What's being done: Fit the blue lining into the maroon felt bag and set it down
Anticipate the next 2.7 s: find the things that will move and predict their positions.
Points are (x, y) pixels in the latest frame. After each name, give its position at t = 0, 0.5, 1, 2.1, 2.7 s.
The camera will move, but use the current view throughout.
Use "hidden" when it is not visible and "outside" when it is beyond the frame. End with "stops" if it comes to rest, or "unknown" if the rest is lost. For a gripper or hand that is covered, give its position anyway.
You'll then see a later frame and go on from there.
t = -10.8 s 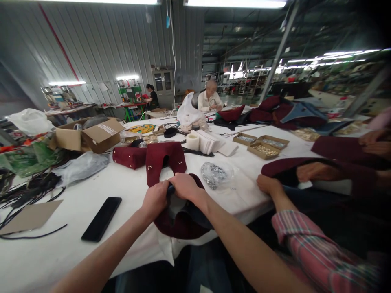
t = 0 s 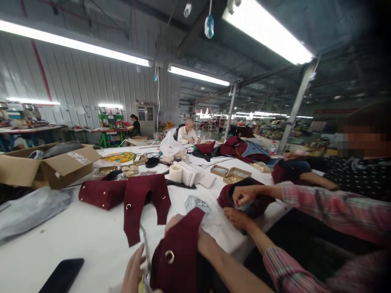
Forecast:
maroon felt bag with blue lining: hidden (175, 267) (180, 274) (179, 276) (177, 274)

